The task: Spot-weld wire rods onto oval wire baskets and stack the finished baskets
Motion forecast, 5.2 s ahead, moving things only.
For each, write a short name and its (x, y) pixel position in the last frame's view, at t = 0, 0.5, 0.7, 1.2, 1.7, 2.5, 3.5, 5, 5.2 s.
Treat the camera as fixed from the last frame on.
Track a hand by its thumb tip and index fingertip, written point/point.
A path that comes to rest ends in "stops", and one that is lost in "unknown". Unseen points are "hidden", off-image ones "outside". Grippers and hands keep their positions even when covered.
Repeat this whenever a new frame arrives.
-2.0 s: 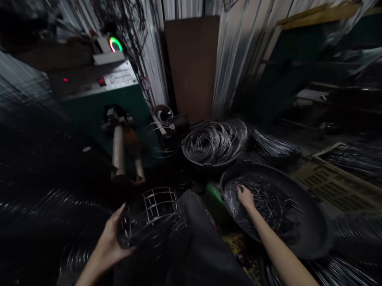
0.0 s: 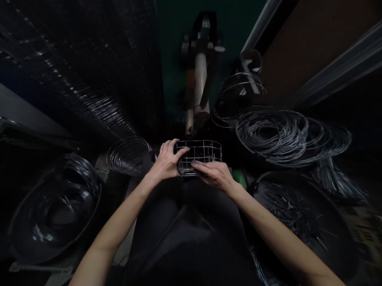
oval wire basket: (198, 157) (198, 152) (198, 155) (197, 149) (198, 150) (194, 143) (190, 136) (192, 155) (194, 154)
short wire rod: (190, 161) (191, 156) (192, 156) (193, 148) (192, 147) hidden hidden hidden hidden
left hand: (185, 171)/(188, 148) (185, 166)/(188, 143) (184, 168)/(188, 144) (181, 161)/(188, 137) (181, 160)/(187, 136) (181, 150)/(187, 127) (179, 146)/(180, 118) (184, 168)/(184, 145) (186, 166)/(187, 142)
right hand: (196, 171)/(190, 165) (197, 164)/(191, 159) (196, 165)/(191, 160) (195, 157)/(191, 153) (195, 155)/(191, 150) (199, 144)/(198, 141) (207, 133)/(204, 134) (188, 164)/(186, 156) (197, 164)/(190, 156)

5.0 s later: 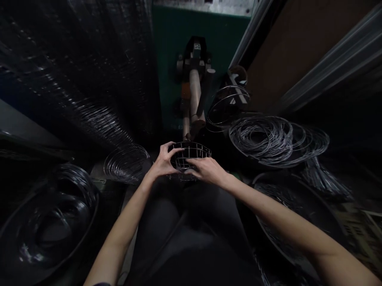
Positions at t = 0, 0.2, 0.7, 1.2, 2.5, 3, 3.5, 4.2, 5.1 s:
oval wire basket: (190, 160) (192, 159) (194, 158) (193, 155) (187, 141) (188, 151) (190, 164) (197, 168) (192, 155)
short wire rod: hidden hidden hidden hidden hidden hidden hidden (207, 175) (190, 153)
left hand: (183, 173)/(183, 150) (186, 171)/(185, 148) (187, 169)/(185, 146) (187, 166)/(185, 142) (176, 154)/(162, 130) unknown
right hand: (187, 168)/(185, 161) (196, 167)/(189, 161) (200, 164)/(190, 157) (198, 160)/(189, 154) (259, 189)/(259, 193) (269, 200)/(268, 199) (262, 197)/(264, 201) (208, 179)/(206, 179) (195, 162)/(189, 157)

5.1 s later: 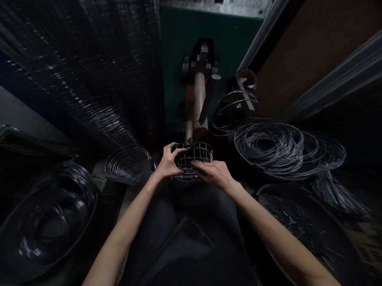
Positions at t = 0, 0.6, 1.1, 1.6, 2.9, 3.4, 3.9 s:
oval wire basket: (193, 161) (190, 162) (189, 153) (190, 150) (189, 168) (186, 161) (189, 160)
left hand: (188, 172)/(186, 150) (186, 168)/(184, 146) (185, 156)/(182, 136) (180, 157)/(175, 129) (187, 180)/(188, 161) (187, 172)/(188, 153) (188, 168)/(187, 149)
right hand: (196, 169)/(190, 163) (194, 163)/(189, 158) (198, 150)/(198, 150) (215, 147)/(209, 148) (196, 181)/(190, 176) (199, 174)/(192, 170) unknown

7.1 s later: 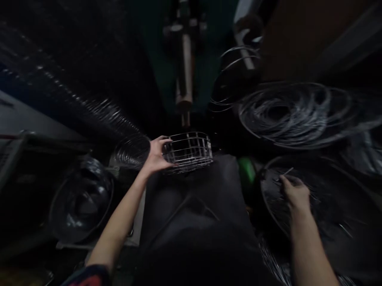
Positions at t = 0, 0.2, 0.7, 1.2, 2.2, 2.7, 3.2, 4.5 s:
oval wire basket: (187, 152) (191, 151) (188, 150) (187, 141) (187, 134) (183, 127) (180, 128) (187, 147)
short wire rod: hidden (209, 163) (183, 152) (184, 145) (185, 127) hidden hidden hidden
left hand: (176, 164)/(170, 141) (182, 164)/(180, 144) (178, 162)/(176, 141) (177, 153)/(177, 133) (179, 142)/(176, 120) (177, 134)/(173, 110) (168, 143)/(152, 114) (181, 161)/(179, 136)

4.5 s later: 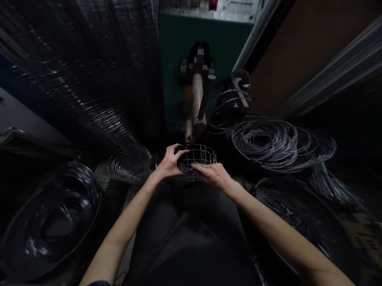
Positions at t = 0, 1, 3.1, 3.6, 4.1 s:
oval wire basket: (195, 161) (195, 154) (192, 158) (192, 156) (192, 154)
left hand: (188, 175)/(188, 151) (187, 163)/(187, 139) (182, 168)/(172, 141) (178, 168)/(165, 142) (181, 168)/(166, 141)
right hand: (197, 170)/(191, 165) (197, 155)/(191, 151) unknown

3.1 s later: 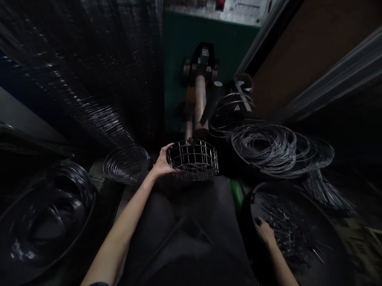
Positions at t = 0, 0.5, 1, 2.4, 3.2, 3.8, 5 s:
oval wire basket: (192, 160) (192, 158) (192, 157) (195, 185) (195, 163) (194, 161) (191, 153)
short wire rod: hidden hidden hidden (195, 192) (192, 164) (193, 161) hidden
left hand: (181, 171)/(172, 143) (177, 171)/(165, 143) (180, 171)/(165, 142) (188, 199)/(191, 174) (188, 175)/(190, 154) (188, 172)/(189, 151) (186, 155)/(185, 134)

